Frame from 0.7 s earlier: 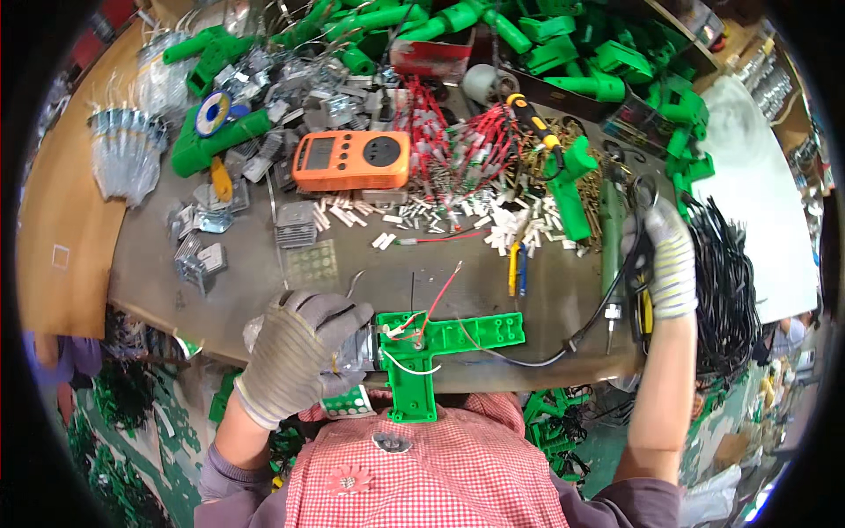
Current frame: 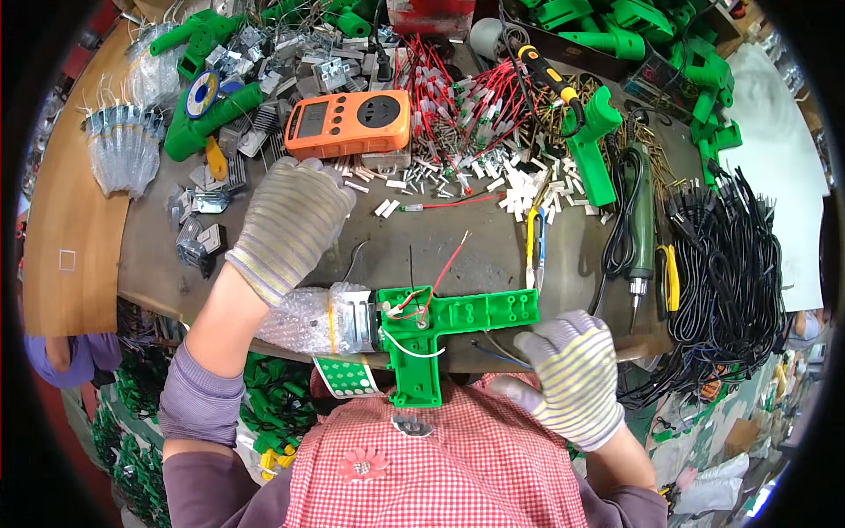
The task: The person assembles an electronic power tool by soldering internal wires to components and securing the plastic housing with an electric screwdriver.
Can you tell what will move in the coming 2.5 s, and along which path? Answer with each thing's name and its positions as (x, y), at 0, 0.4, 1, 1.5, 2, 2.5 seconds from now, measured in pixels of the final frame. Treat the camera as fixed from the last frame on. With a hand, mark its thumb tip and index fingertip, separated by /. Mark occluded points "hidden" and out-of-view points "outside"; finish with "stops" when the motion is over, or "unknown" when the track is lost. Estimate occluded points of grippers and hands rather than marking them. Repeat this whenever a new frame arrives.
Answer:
black power cord: (618, 244) (611, 213) (593, 231) stops
left hand: (329, 213)/(327, 206) (314, 225)/(316, 207) (330, 227)/(331, 219) (318, 266)/(318, 260) (357, 187)/(359, 184) (424, 332)/(410, 314)
right hand: (505, 379)/(528, 353) (574, 280)/(561, 268) (456, 302)/(457, 281) (449, 317)/(453, 302) (449, 325)/(450, 311) (455, 331)/(458, 318)

